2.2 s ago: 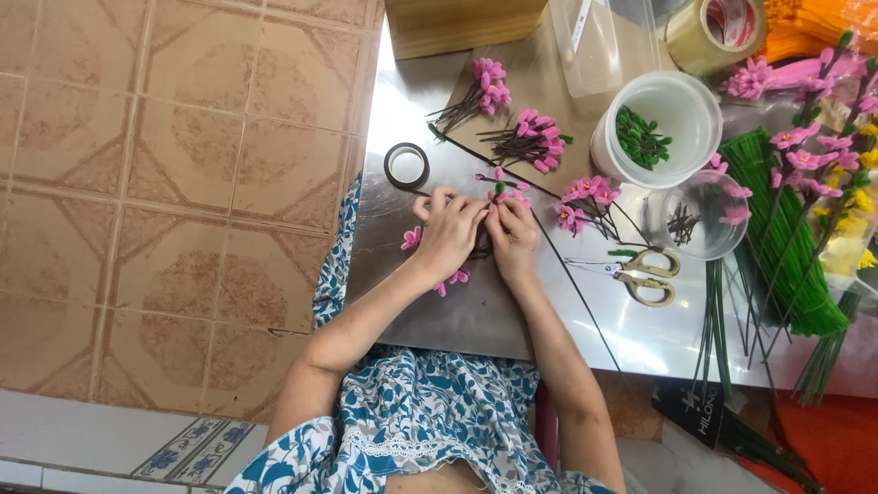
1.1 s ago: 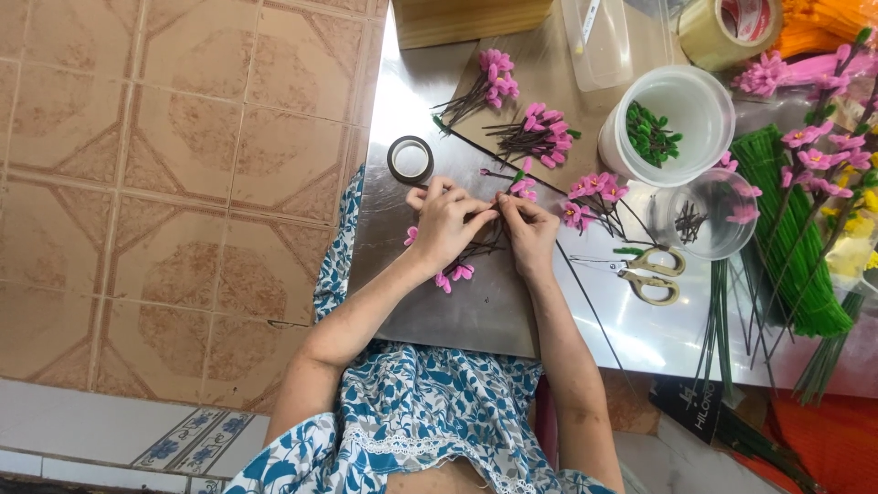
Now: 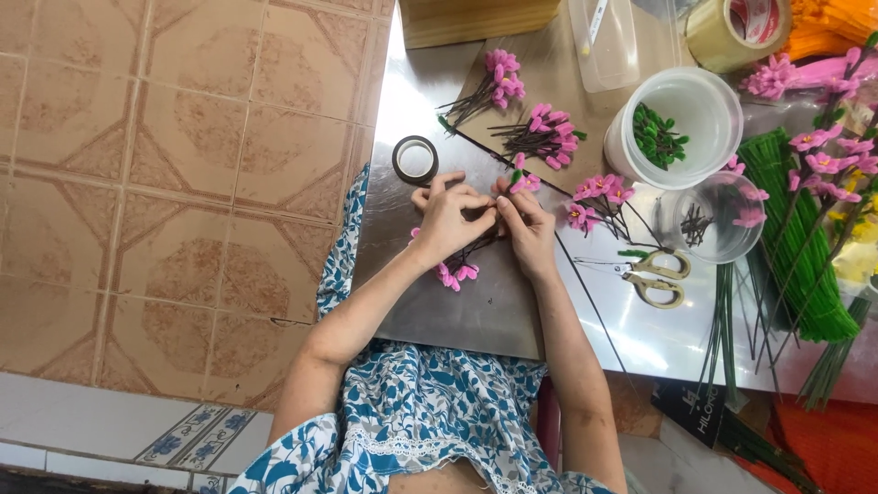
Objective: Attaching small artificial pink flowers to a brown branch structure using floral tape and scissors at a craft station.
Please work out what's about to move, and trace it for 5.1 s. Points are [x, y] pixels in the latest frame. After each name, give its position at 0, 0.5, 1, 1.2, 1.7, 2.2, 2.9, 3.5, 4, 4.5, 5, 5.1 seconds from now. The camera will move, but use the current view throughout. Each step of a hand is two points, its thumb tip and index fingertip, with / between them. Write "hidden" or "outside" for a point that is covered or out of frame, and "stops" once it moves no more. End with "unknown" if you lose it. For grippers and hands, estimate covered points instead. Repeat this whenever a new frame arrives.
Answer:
brown wire branch with pink buds and green leaf: [499, 200] [502, 206] [488, 195] [488, 196] [491, 194] [492, 197] [460, 190] [477, 211] [491, 197] [499, 193] stops
small pink bud on a short stem: hidden hidden hidden hidden hidden hidden hidden [526, 114] [491, 153] [497, 180] stops
left hand: [494, 210]/[492, 204] [498, 220]/[497, 216] [486, 193]/[484, 185] [485, 198]/[488, 193] [489, 194]/[481, 193] [491, 199]/[495, 192] [527, 170]/[528, 179] [536, 166]/[531, 167] [492, 171]/[486, 161] [500, 193]/[489, 188] [499, 196]/[487, 197] [501, 199]/[490, 195]
right hand: [497, 198]/[495, 188] [505, 195]/[513, 201] [487, 201]/[486, 193] [485, 203]/[492, 189] [493, 202]/[495, 193] [493, 203]/[493, 200] [480, 213]/[477, 217] [466, 212]/[469, 213] [492, 199]/[491, 203] [498, 197]/[494, 196] [496, 203]/[494, 201] [498, 204]/[494, 204]

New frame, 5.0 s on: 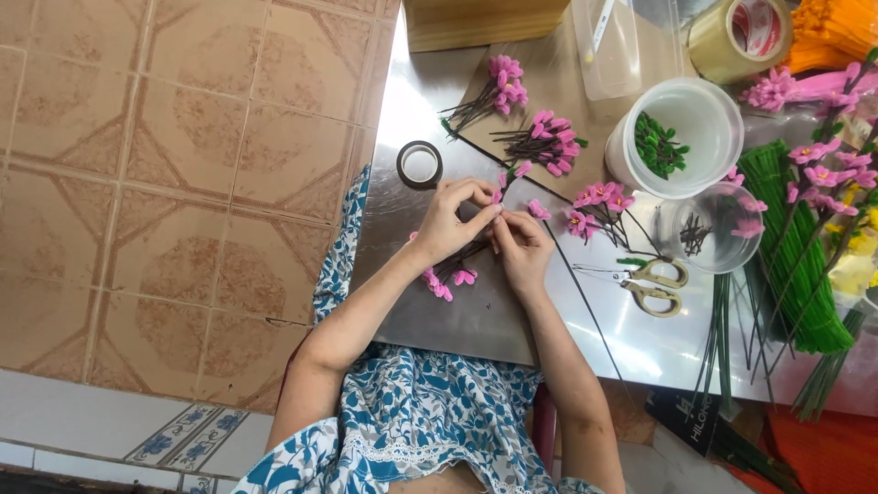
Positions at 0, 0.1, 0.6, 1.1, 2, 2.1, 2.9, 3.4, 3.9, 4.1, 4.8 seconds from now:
right hand: [498, 214]/[495, 212] [499, 214]/[496, 214] [492, 221]/[488, 219] [499, 217]/[498, 210] [505, 215]/[505, 209] [507, 214]/[507, 210] [508, 209]/[510, 204] [499, 205]/[500, 203] [498, 209]/[502, 202] [497, 210]/[497, 209] [509, 207]/[512, 184]

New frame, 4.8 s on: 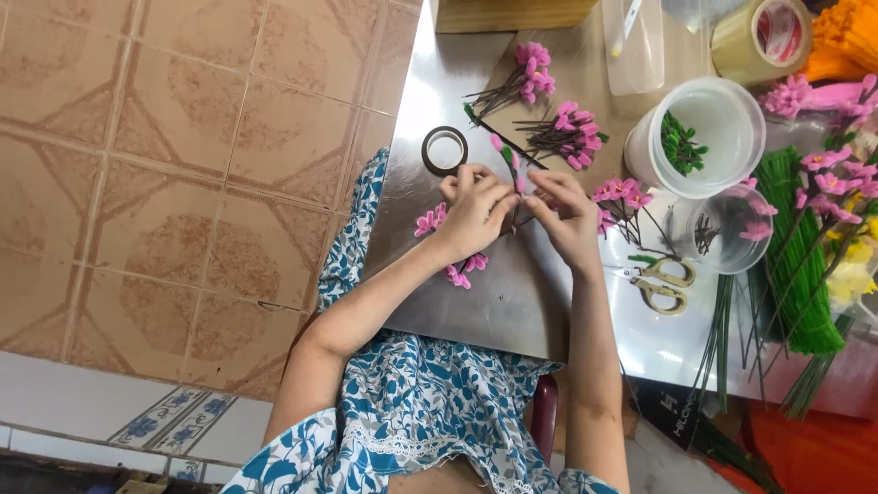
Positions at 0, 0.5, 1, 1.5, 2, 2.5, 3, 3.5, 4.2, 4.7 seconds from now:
brown wire branch with pink buds and green leaf: [519, 196] [521, 190] [524, 194] [525, 192] [520, 188] [521, 191] [506, 187] [505, 183] [513, 190] [514, 188]
small pink bud on a short stem: [520, 184] [519, 188] [533, 180] [531, 179] [521, 174] [530, 176] [507, 158] [505, 167] [498, 158] [496, 156]
left hand: [517, 197]/[515, 198] [514, 206]/[513, 203] [522, 207]/[519, 198] [519, 200]/[517, 198] [517, 202]/[520, 195] [515, 195]/[510, 198] [506, 189]/[501, 180] [507, 195]/[504, 188] [517, 184]/[514, 173] [524, 181]/[516, 170]
right hand: [526, 197]/[530, 174] [515, 195]/[504, 192] [523, 182]/[523, 191] [519, 186]/[534, 186] [524, 187]/[516, 173] [522, 182]/[524, 189] [537, 192]/[550, 175] [560, 224]/[568, 220] [523, 201]/[523, 191] [521, 197]/[520, 195]

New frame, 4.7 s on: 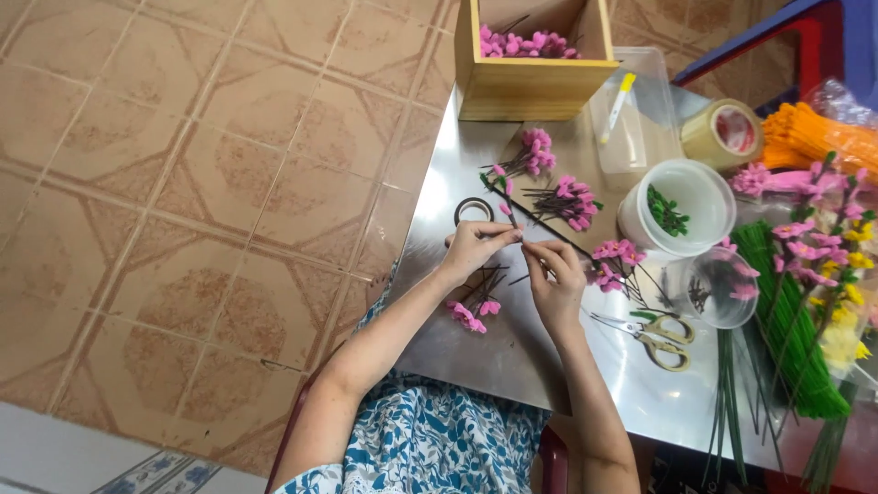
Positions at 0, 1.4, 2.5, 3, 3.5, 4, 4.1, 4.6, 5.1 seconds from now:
brown wire branch with pink buds and green leaf: [520, 237] [532, 249] [534, 255] [536, 252] [533, 246] [528, 242] [529, 244] [534, 247] [531, 240]
small pink bud on a short stem: [505, 210] [526, 227] [533, 216] [530, 224] [526, 219] [522, 215] [524, 218] [516, 226] [510, 225]
left hand: [529, 231]/[522, 223] [529, 250]/[526, 248] [531, 245]/[530, 241] [535, 250]/[529, 248] [534, 244]/[532, 246] [525, 240]/[526, 236] [529, 243]/[529, 241] stops
right hand: [526, 245]/[526, 242] [532, 259]/[538, 246] [548, 302]/[544, 293] [535, 258]/[537, 255] [535, 254]/[534, 248] [530, 251]/[527, 244] [527, 255]/[521, 256] [532, 251]/[536, 247] [540, 247]/[538, 243]

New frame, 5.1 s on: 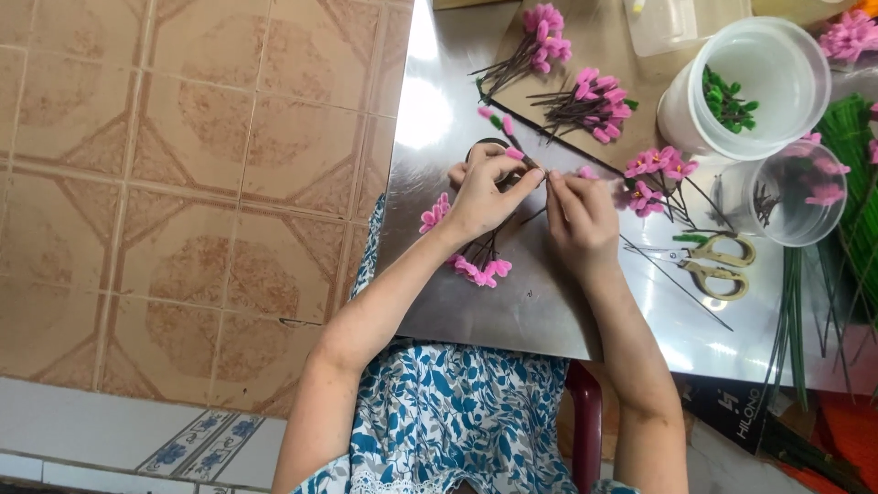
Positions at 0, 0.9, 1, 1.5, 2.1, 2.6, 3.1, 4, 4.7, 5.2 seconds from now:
brown wire branch with pink buds and green leaf: [542, 170] [543, 176] [541, 176] [547, 178] [538, 174] [544, 181] [566, 192] [702, 294] [676, 338] [721, 360]
roll of brown floral tape: [490, 151] [490, 151] [490, 151] [490, 151] [490, 151] [490, 151] [490, 151] [490, 151] [655, 322] [569, 317]
small pink bud on a short stem: [514, 154] [518, 149] [519, 148] [531, 149] [509, 155] [516, 158] [547, 162] [707, 262] [677, 315] [719, 328]
left hand: [544, 177]/[537, 174] [543, 171]/[536, 174] [539, 174]/[534, 176] [542, 177]/[543, 173] [534, 174]/[528, 173] [542, 179]/[527, 179] [549, 195]/[551, 190] [562, 260]/[578, 263] [647, 366]/[637, 329] [584, 346]/[566, 332]
right hand: [554, 178]/[552, 173] [551, 185]/[548, 188] [549, 183]/[545, 186] [546, 187]/[549, 178] [543, 184]/[544, 175] [547, 187]/[551, 182] [565, 197]/[573, 191] [704, 302]/[699, 290] [675, 348]/[674, 336] [721, 369]/[723, 364]

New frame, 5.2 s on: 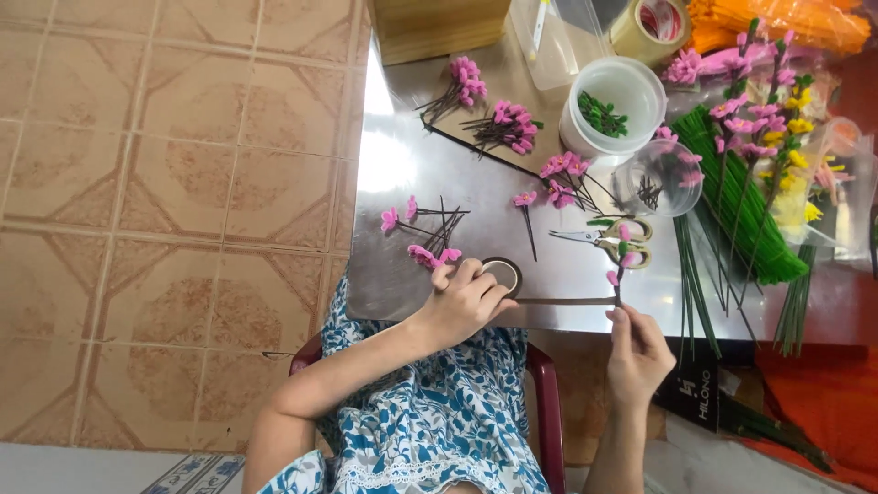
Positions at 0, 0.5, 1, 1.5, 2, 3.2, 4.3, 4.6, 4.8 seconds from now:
brown wire branch with pink buds and green leaf: [617, 301] [700, 295] [679, 250] [645, 246] [624, 226] [544, 231] [525, 241] [520, 222] [516, 212]
roll of brown floral tape: [499, 279] [495, 297] [383, 171] [407, 180] stops
small pink bud on a short stem: [612, 277] [709, 269] [683, 221] [652, 219] [627, 197] [542, 204] [513, 217] [505, 196] [505, 187]
open pink flower on a brown stem: [524, 200] [524, 200] [524, 200] [524, 200] [530, 197] [470, 204] [502, 260] [500, 263] [495, 269]
left hand: [512, 299]/[500, 292] [506, 314]/[495, 307] [389, 186]/[394, 176] [430, 198]/[418, 170] [540, 227]/[524, 209] [493, 219]/[483, 219] [516, 237]/[510, 238] [508, 217]/[509, 219] [508, 212]/[509, 210]
right hand: [618, 307]/[619, 304] [700, 299]/[703, 297] [679, 254]/[683, 255] [645, 254]/[644, 249] [622, 234]/[625, 228] [544, 240]/[545, 233] [525, 247]/[525, 240] [524, 229]/[528, 223] [523, 216]/[518, 215]

